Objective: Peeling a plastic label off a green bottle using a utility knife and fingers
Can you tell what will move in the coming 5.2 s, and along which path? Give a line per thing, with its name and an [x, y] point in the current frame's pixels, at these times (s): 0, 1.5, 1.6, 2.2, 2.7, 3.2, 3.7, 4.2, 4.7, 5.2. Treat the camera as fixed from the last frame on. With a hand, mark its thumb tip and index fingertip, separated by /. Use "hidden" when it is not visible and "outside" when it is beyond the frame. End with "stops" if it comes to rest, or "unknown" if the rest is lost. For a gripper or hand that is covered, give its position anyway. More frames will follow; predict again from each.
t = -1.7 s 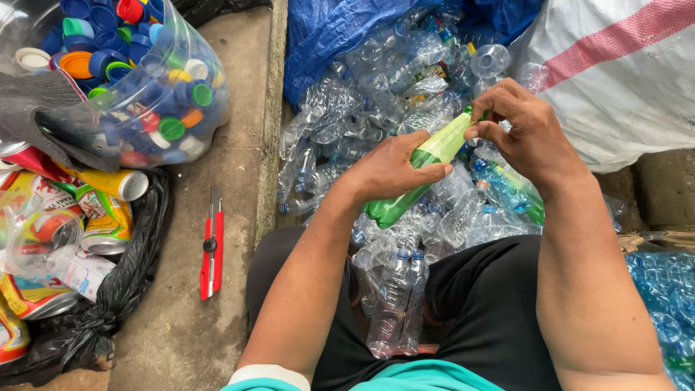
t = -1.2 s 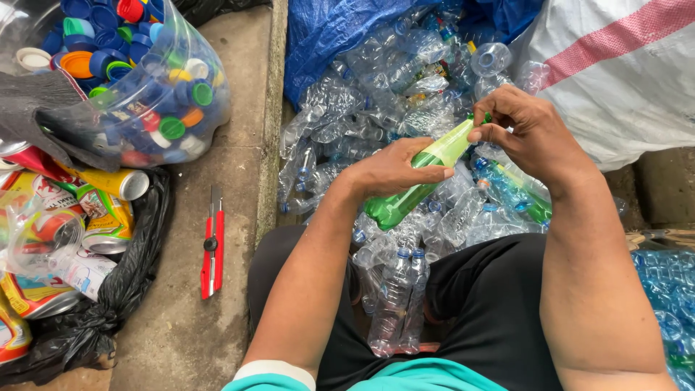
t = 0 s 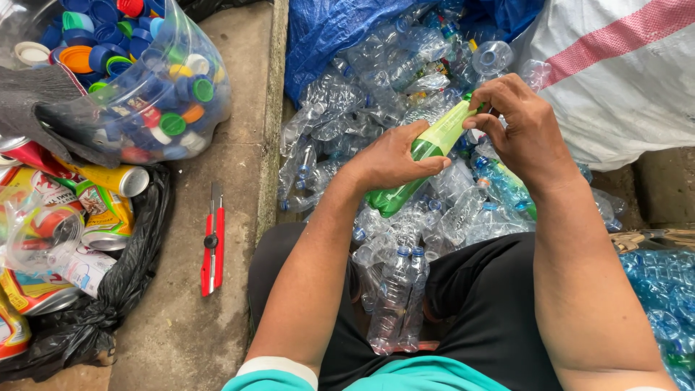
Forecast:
green plastic bottle with light green label: [422, 156] [429, 125] [428, 125] [427, 119] [427, 130] [415, 156] [414, 162] [413, 166] stops
left hand: [443, 166]/[427, 155] [439, 137]/[421, 106] [436, 139]/[417, 103] [441, 131]/[414, 91] [441, 145]/[439, 111] [428, 170]/[425, 150] [425, 178]/[433, 154] [420, 183]/[425, 161] [423, 180]/[426, 158] [418, 182]/[417, 161]
right hand: [464, 121]/[474, 109] [447, 116]/[489, 53] [452, 113]/[489, 52] [448, 109]/[489, 51] [449, 124]/[477, 70] [447, 141]/[454, 81] [452, 149]/[455, 82] [449, 157]/[443, 92] [452, 154]/[449, 87] [449, 158]/[434, 96]

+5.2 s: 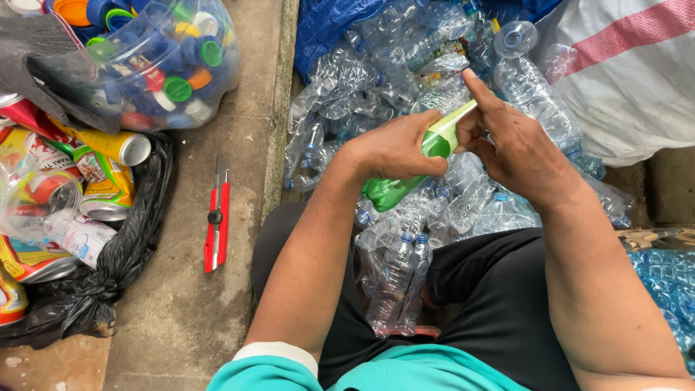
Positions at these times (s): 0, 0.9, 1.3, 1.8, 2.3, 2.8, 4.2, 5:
green plastic bottle with light green label: [426, 152] [424, 151] [423, 150] [423, 151] [424, 154] [424, 147] [452, 117] [455, 117]
left hand: [436, 168]/[435, 146] [436, 166]/[432, 145] [435, 165]/[429, 143] [435, 166]/[431, 145] [434, 170]/[427, 148] [433, 167]/[426, 142] [462, 135]/[446, 101] [458, 135]/[440, 75]
right hand: [471, 145]/[465, 75] [463, 140]/[476, 67] [463, 142]/[470, 72] [462, 141]/[473, 68] [460, 144]/[470, 70] [452, 153]/[485, 60] [468, 112]/[522, 34] [475, 116]/[525, 52]

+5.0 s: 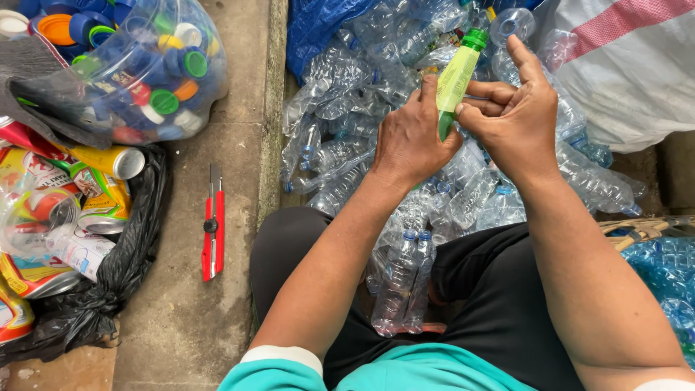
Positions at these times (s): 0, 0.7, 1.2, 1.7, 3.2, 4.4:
green plastic bottle with light green label: [445, 112] [438, 115] [431, 143] [433, 152] [422, 161] [439, 125]
left hand: [450, 129]/[428, 70] [450, 132]/[440, 94] [443, 162]/[445, 138] [445, 172]/[438, 149] [435, 180]/[433, 154] [442, 87]/[454, 96]
right hand: [463, 110]/[511, 42] [471, 102]/[480, 78] [462, 132]/[464, 118] [468, 144]/[467, 136] [463, 153]/[457, 152] [453, 122]/[498, 43]

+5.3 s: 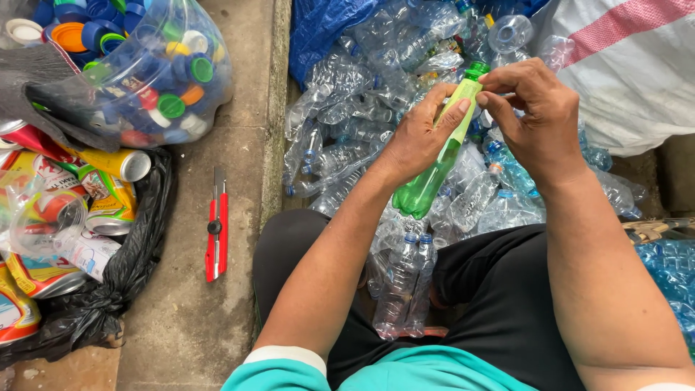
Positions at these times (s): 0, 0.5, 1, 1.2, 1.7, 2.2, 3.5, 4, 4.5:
green plastic bottle with light green label: [442, 141] [439, 149] [441, 151] [439, 152] [436, 154] [436, 160] [440, 158] [439, 158] [443, 152]
left hand: [464, 108]/[466, 97] [466, 116]/[466, 105] [468, 117]/[472, 109] [468, 121]/[470, 108] [469, 127]/[467, 109] [469, 137]/[467, 116] [474, 134]/[476, 114] [471, 133]/[472, 113] [473, 128]/[473, 108]
right hand: [478, 94]/[487, 82] [477, 99]/[483, 96] [480, 100]/[487, 94] [479, 104]/[485, 98] [484, 106]/[486, 105] [487, 113]/[485, 110] [489, 114]/[491, 105] [493, 111]/[493, 115] [494, 108]/[494, 96]

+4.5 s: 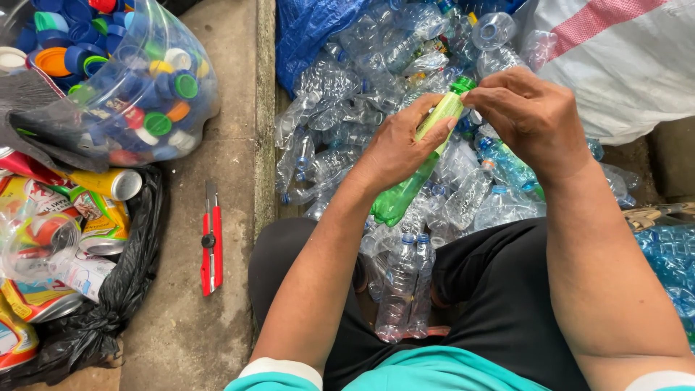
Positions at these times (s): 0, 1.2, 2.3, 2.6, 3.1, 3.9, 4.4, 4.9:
left hand: [451, 127]/[450, 106] [450, 119]/[443, 100] [448, 116]/[439, 90] [450, 116]/[442, 91] [453, 113]/[447, 89] [455, 116]/[445, 96] [455, 115]/[447, 92] [454, 115]/[442, 87]
right hand: [470, 106]/[468, 94] [471, 88]/[464, 87] [470, 78]/[458, 82] [472, 77]/[464, 85] [467, 78]/[471, 81] [473, 83]/[465, 88] [467, 77]/[472, 78] [471, 73]/[463, 79]

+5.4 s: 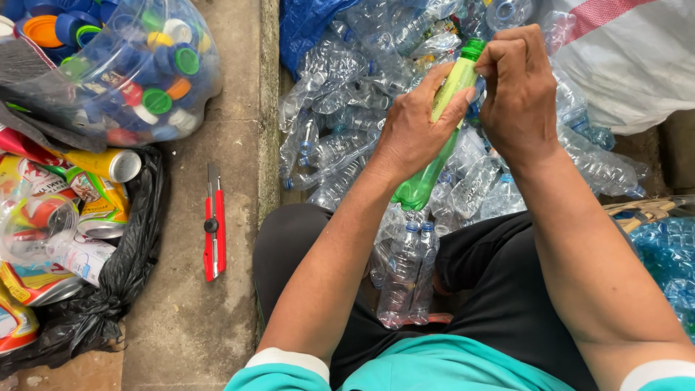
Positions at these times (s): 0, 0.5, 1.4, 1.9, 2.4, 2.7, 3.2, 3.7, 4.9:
green plastic bottle with light green label: [440, 126] [437, 128] [438, 127] [439, 128] [438, 130] [439, 135] [440, 142] [438, 152] [434, 126]
left hand: [468, 97]/[457, 69] [465, 97]/[453, 74] [466, 100]/[445, 65] [451, 86]/[449, 73] [449, 88]/[444, 67] [452, 89]/[448, 71] [454, 87]/[460, 107] [455, 97]/[465, 123] [439, 83]/[433, 78]
right hand: [489, 59]/[485, 61] [482, 67]/[485, 63] [483, 66]/[489, 67] [486, 67]/[488, 63] [484, 64]/[488, 66] [487, 70]/[488, 65] [467, 126]/[472, 111] [470, 129]/[467, 128] [454, 113]/[456, 103]

